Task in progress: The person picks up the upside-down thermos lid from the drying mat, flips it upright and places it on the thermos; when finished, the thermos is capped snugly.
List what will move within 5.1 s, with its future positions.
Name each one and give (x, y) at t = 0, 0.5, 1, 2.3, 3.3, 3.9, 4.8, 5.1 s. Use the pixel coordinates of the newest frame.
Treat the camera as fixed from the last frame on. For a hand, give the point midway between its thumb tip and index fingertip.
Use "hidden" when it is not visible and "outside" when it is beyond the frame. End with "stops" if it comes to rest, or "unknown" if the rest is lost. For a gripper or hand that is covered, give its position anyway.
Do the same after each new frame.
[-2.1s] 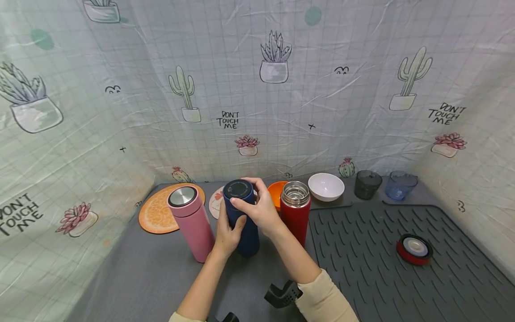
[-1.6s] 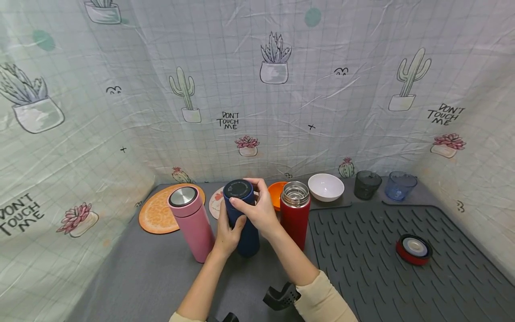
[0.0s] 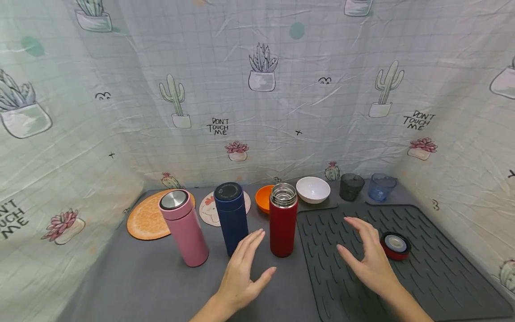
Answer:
red thermos lid with steel top: (395, 246) (392, 242) (394, 244) (302, 258) (276, 265) (274, 263) (284, 228) (290, 202)
left hand: (269, 251) (273, 260) (273, 262) (276, 267) (272, 266) (266, 264) (266, 232) (270, 216)
right hand: (341, 233) (389, 233) (394, 240) (297, 258) (273, 267) (272, 258) (282, 227) (288, 202)

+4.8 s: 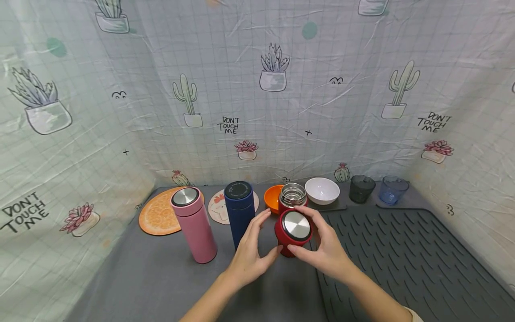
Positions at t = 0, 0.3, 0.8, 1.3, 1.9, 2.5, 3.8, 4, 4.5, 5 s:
red thermos lid with steel top: (294, 228) (300, 203) (296, 191) stops
left hand: (274, 231) (279, 216) (288, 209) stops
right hand: (291, 227) (298, 203) (295, 189) (292, 187) (290, 190) (292, 190) (294, 189) (297, 185) (293, 188) (291, 190)

